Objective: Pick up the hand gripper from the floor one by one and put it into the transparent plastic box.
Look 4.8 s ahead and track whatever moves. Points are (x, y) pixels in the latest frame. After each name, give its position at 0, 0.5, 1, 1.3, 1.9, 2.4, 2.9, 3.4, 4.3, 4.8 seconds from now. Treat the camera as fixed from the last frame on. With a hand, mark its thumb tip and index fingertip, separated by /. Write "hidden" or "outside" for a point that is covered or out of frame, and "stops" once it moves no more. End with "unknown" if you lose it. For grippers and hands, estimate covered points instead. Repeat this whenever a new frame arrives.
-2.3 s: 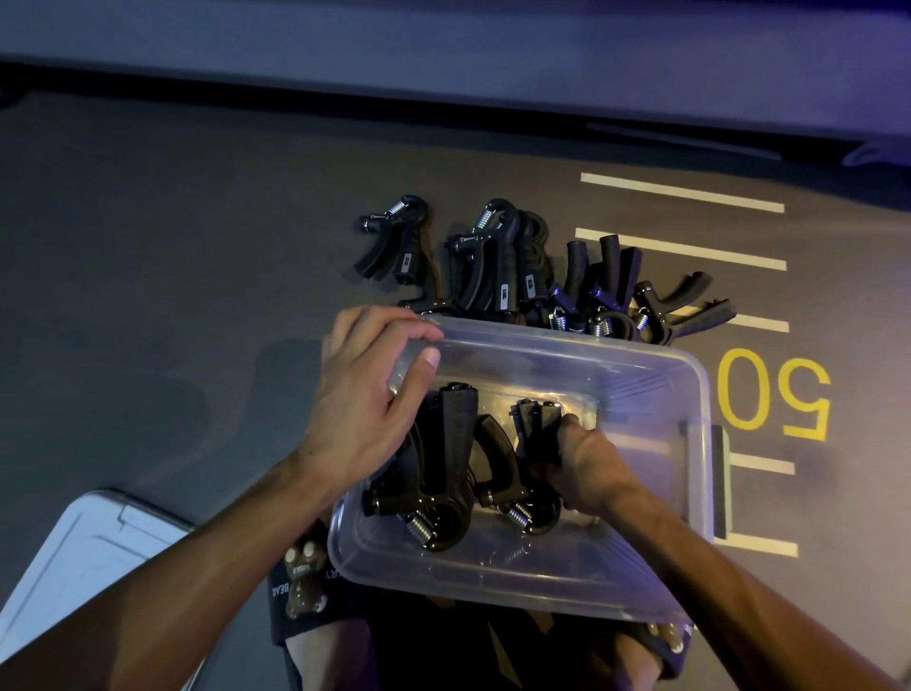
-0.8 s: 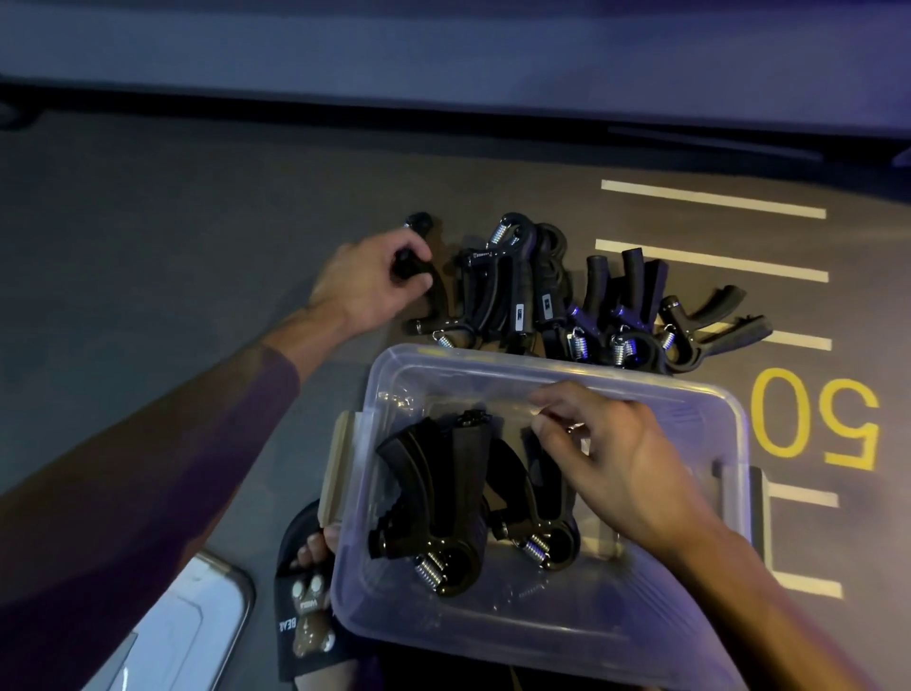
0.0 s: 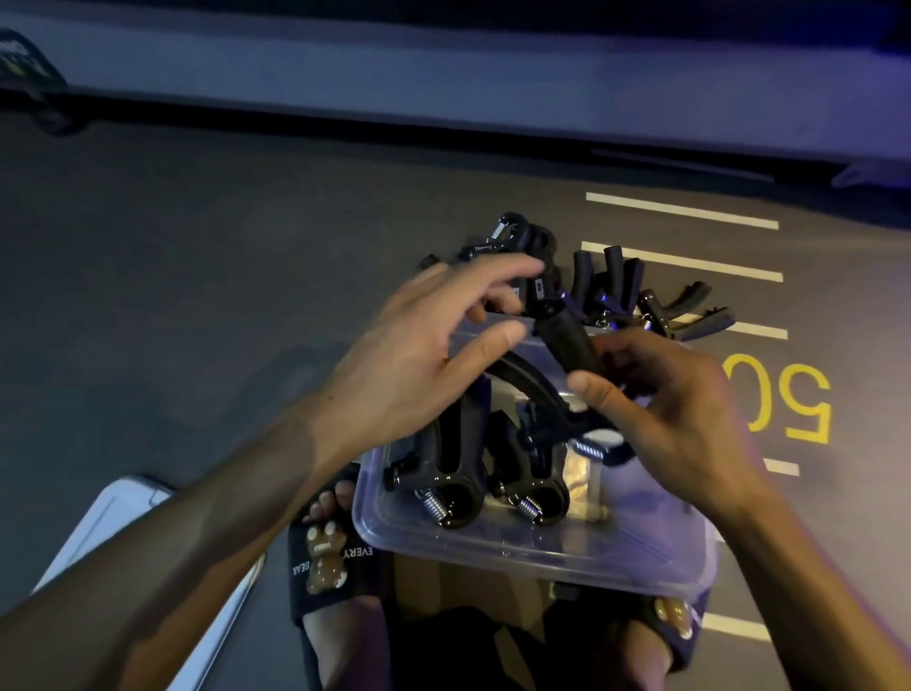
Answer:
black hand gripper: (562, 396) (536, 463) (534, 467) (535, 467) (534, 468) (535, 471) (535, 471) (535, 471) (535, 471) hidden
black hand gripper: (505, 244) (505, 244) (505, 244) (505, 244) (505, 244) (505, 244) (498, 251) (500, 251) (587, 330) (548, 463)
left hand: (510, 322)/(528, 263) (450, 330)/(455, 295) (448, 328)/(454, 297) (449, 329)/(455, 297) (449, 329)/(454, 298) (448, 330)/(455, 302) (448, 330)/(455, 301) (448, 329)/(455, 302) (547, 358)/(537, 345) (457, 354)/(459, 321)
right hand: (571, 380)/(578, 362) (548, 438)/(564, 438) (545, 456)/(574, 446) (544, 465)/(566, 433) (542, 462)/(562, 436) (536, 282)/(533, 248) (510, 327)/(507, 264) (517, 259)/(512, 238) (586, 300)/(593, 301) (554, 429)/(579, 438)

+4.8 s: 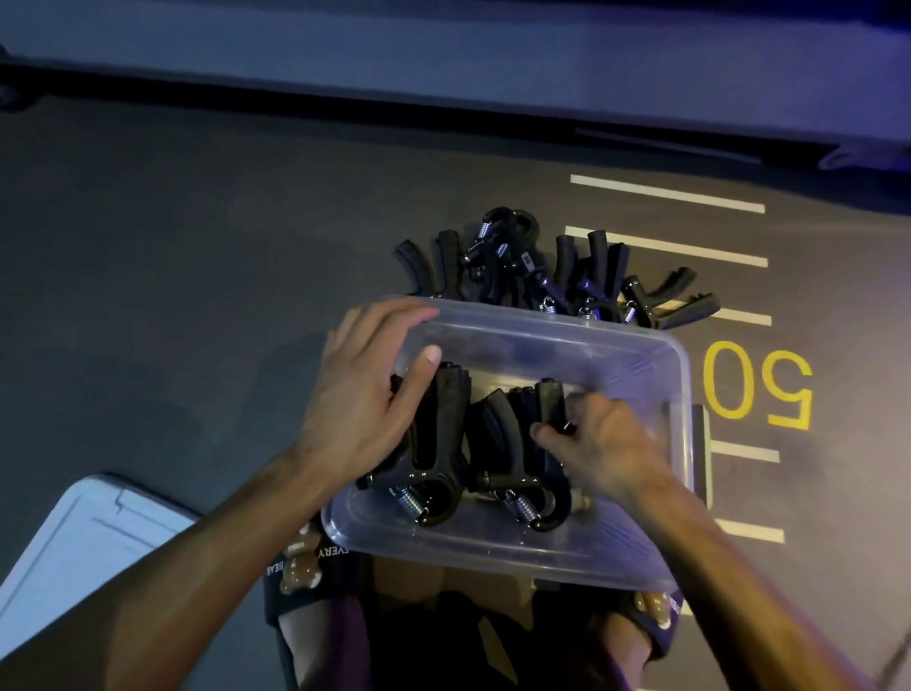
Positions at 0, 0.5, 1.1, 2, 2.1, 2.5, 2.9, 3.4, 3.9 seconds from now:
right hand: (534, 422)/(559, 430) (519, 428)/(537, 419) (520, 440)/(542, 430) (520, 445)/(546, 431) (520, 445)/(548, 430) (517, 446)/(542, 430) (522, 451)/(539, 422) (517, 457)/(543, 461) (530, 425)/(548, 433)

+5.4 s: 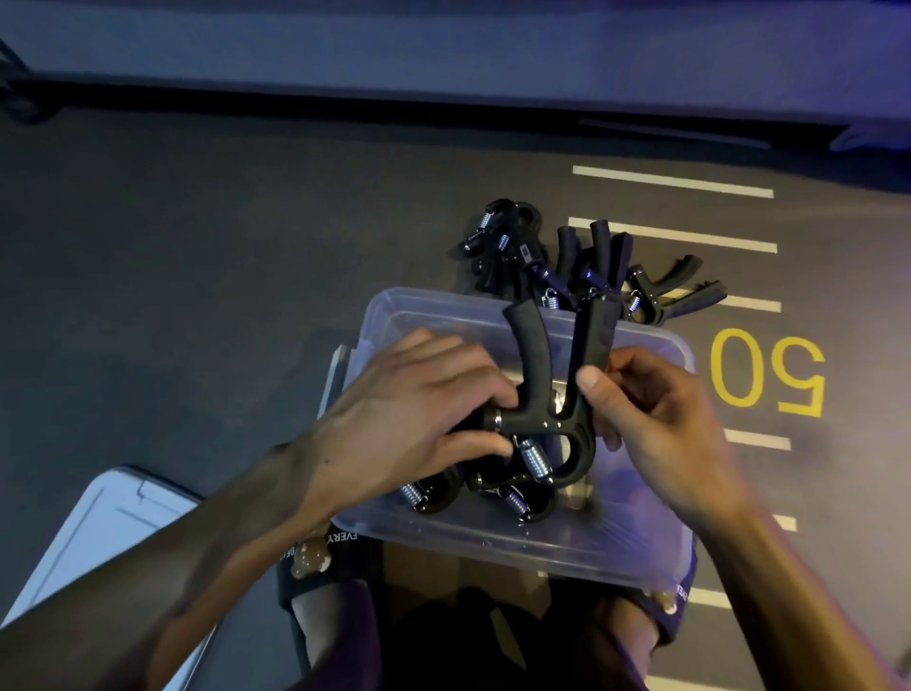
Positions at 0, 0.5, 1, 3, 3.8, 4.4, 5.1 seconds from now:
black hand gripper: (555, 399) (520, 457) (515, 456) (521, 454) (516, 454) (516, 454) hidden
black hand gripper: (517, 256) (517, 256) (517, 256) (517, 256) (530, 256) (517, 185) (553, 467)
left hand: (506, 444)/(499, 398) (437, 360)/(438, 327) (437, 355)/(439, 329) (497, 400)/(491, 410) (510, 260)/(557, 246) (504, 188)/(522, 163) (440, 409)/(444, 323)
right hand: (585, 374)/(583, 386) (538, 434)/(557, 442) (523, 454)/(547, 437) (526, 457)/(543, 456) (547, 393)/(559, 399) (602, 344)/(592, 330) (569, 441)/(594, 468)

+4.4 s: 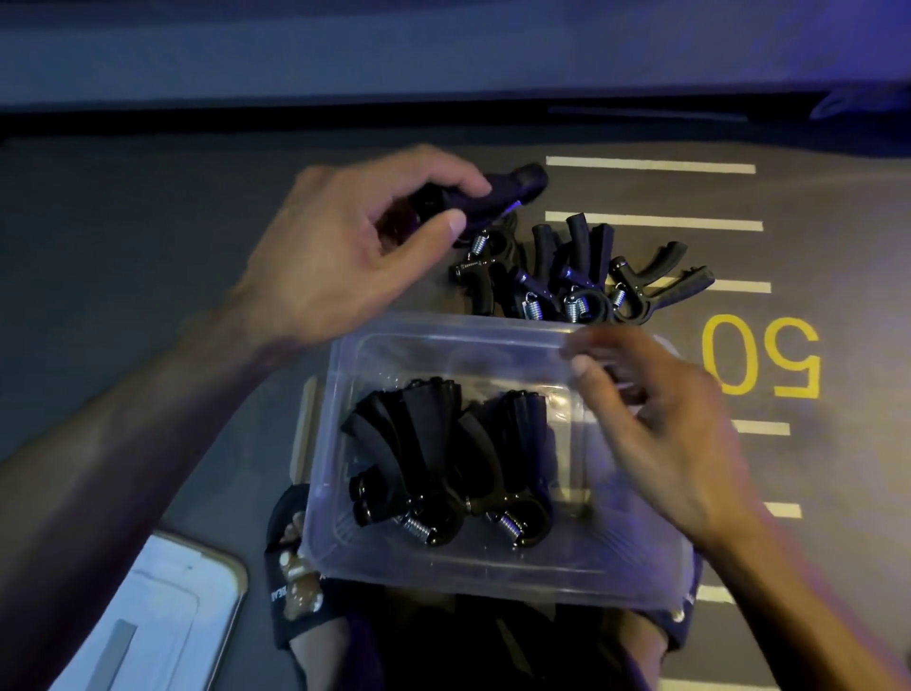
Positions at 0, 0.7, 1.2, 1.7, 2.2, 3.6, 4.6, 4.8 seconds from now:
black hand gripper: (470, 204) (539, 488) (508, 473) (502, 474) (500, 475) (500, 472) (508, 475) (508, 475)
left hand: (455, 208)/(474, 178) (415, 443)/(412, 350) (402, 460)/(394, 377) (426, 528)/(410, 455) (418, 507)/(405, 482) (419, 520)/(398, 467) (465, 281)/(452, 268) (471, 262)/(455, 246)
right hand: (579, 362)/(567, 348) (555, 462)/(583, 489) (521, 471)/(548, 459) (520, 473)/(550, 475) (518, 470)/(552, 482) (515, 477)/(561, 504) (575, 412)/(562, 397) (592, 415)/(575, 400)

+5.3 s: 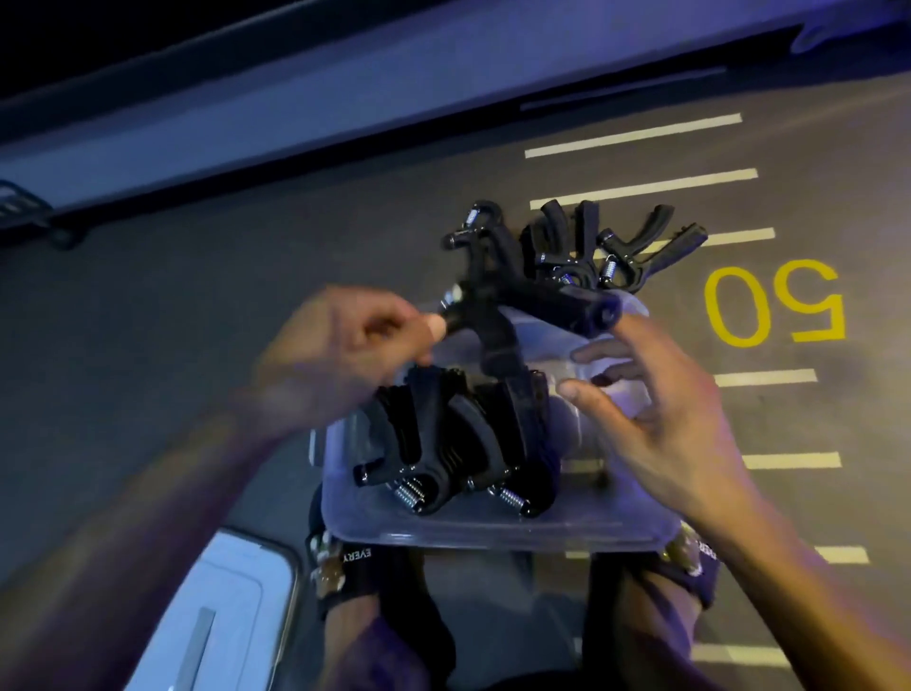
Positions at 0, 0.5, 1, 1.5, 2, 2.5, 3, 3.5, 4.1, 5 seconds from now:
black hand gripper: (501, 299) (525, 423) (504, 443) (506, 444) (500, 445) (503, 442) (510, 437) (513, 440) (528, 433) (528, 433)
black hand gripper: (518, 269) (518, 269) (518, 269) (518, 269) (518, 269) (518, 269) (518, 269) (518, 269) (522, 272) (520, 201)
left hand: (441, 324)/(427, 357) (475, 436)/(479, 462) (456, 468)/(449, 442) (480, 485)/(471, 457) (478, 495)/(466, 467) (460, 436)/(485, 399) (475, 423)/(480, 435) (478, 418)/(475, 435) (501, 274)/(497, 267) (492, 233)/(479, 214)
right hand: (564, 378)/(582, 313) (559, 433)/(588, 447) (520, 442)/(539, 445) (514, 487)/(541, 464) (523, 468)/(516, 459) (510, 465)/(531, 457) (510, 461)/(526, 464) (511, 462)/(537, 464) (563, 339)/(556, 347) (631, 276)/(619, 267)

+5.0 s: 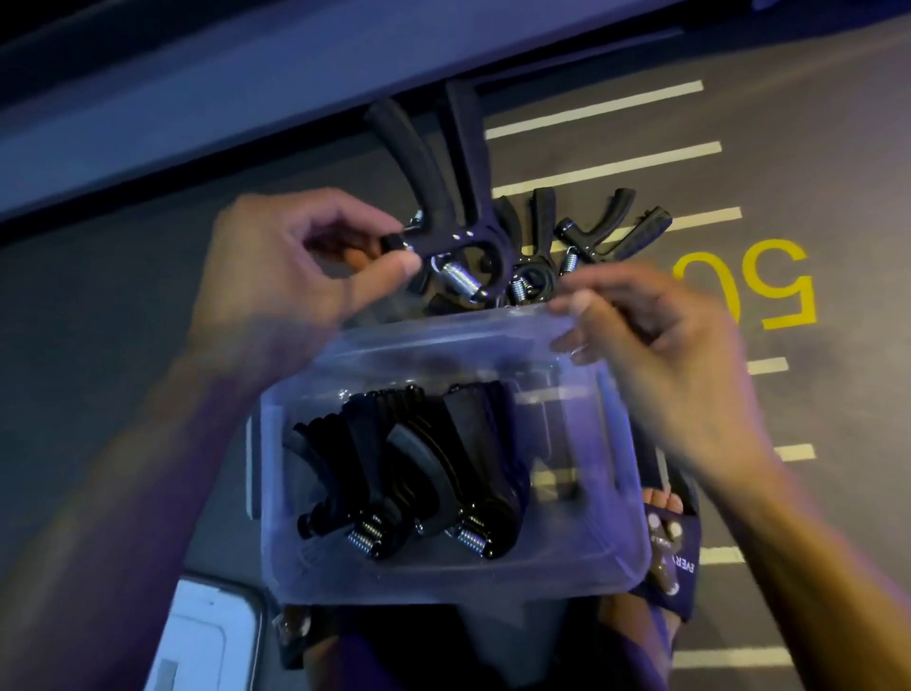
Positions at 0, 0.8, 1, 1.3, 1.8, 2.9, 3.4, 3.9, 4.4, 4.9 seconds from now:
black hand gripper: (450, 211) (542, 407) (545, 443) (541, 471) (529, 485) (546, 490) stops
black hand gripper: hidden hidden hidden hidden hidden (575, 299) (597, 282) (600, 346) (575, 471) (561, 490)
left hand: (417, 255)/(401, 232) (512, 464)/(498, 454) (481, 406)/(476, 397) (496, 418)/(492, 407) (497, 444)/(493, 432) (520, 421)/(518, 402) (536, 493)/(525, 436) (527, 513)/(514, 454) (533, 490)/(525, 414) (530, 507)/(522, 440)
right hand: (582, 295)/(568, 284) (545, 401)/(539, 355) (549, 444)/(531, 403) (560, 485)/(531, 437) (536, 506)/(512, 446) (596, 322)/(613, 313) (601, 295)/(612, 262) (624, 400)/(622, 316) (593, 483)/(586, 443) (579, 463)/(557, 443)

